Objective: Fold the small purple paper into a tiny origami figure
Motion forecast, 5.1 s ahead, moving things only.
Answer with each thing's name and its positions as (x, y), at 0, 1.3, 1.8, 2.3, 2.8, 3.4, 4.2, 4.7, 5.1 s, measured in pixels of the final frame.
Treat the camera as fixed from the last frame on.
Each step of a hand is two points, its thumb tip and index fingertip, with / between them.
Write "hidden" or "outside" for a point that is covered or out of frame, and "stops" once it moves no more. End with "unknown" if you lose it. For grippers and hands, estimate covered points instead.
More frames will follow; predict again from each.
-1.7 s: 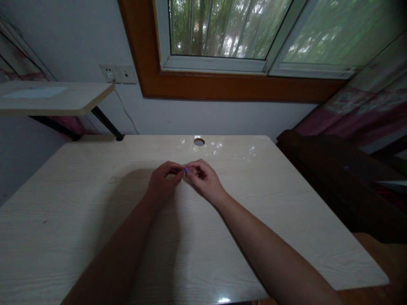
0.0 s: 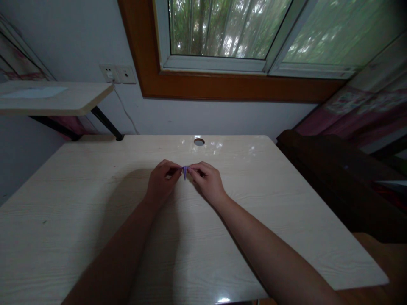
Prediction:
right hand: (190, 170)/(187, 171) (192, 169)/(188, 169) (191, 172)/(185, 170) (192, 170)/(187, 169) (187, 174)/(186, 165) (184, 179)/(184, 167) (186, 176)/(187, 164) stops

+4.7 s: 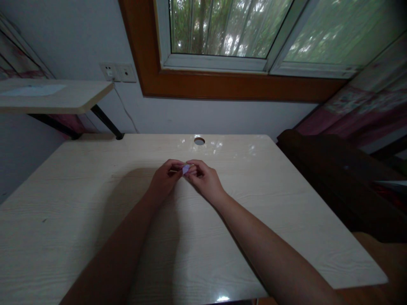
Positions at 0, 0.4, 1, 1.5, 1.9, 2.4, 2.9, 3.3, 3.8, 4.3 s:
right hand: (187, 175)/(187, 164) (188, 176)/(186, 166) (187, 175)/(185, 169) (190, 172)/(185, 168) (190, 172)/(185, 169) (191, 174)/(188, 166) (190, 173)/(187, 168) (190, 172)/(187, 169) stops

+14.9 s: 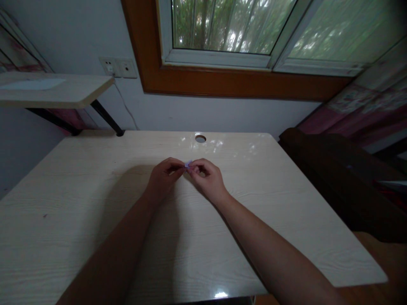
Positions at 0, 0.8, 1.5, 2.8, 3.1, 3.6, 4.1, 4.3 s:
left hand: (185, 170)/(185, 168) (185, 169)/(182, 167) (183, 169)/(176, 163) (181, 164)/(183, 166) (185, 168)/(185, 170) (184, 167)/(183, 168) stops

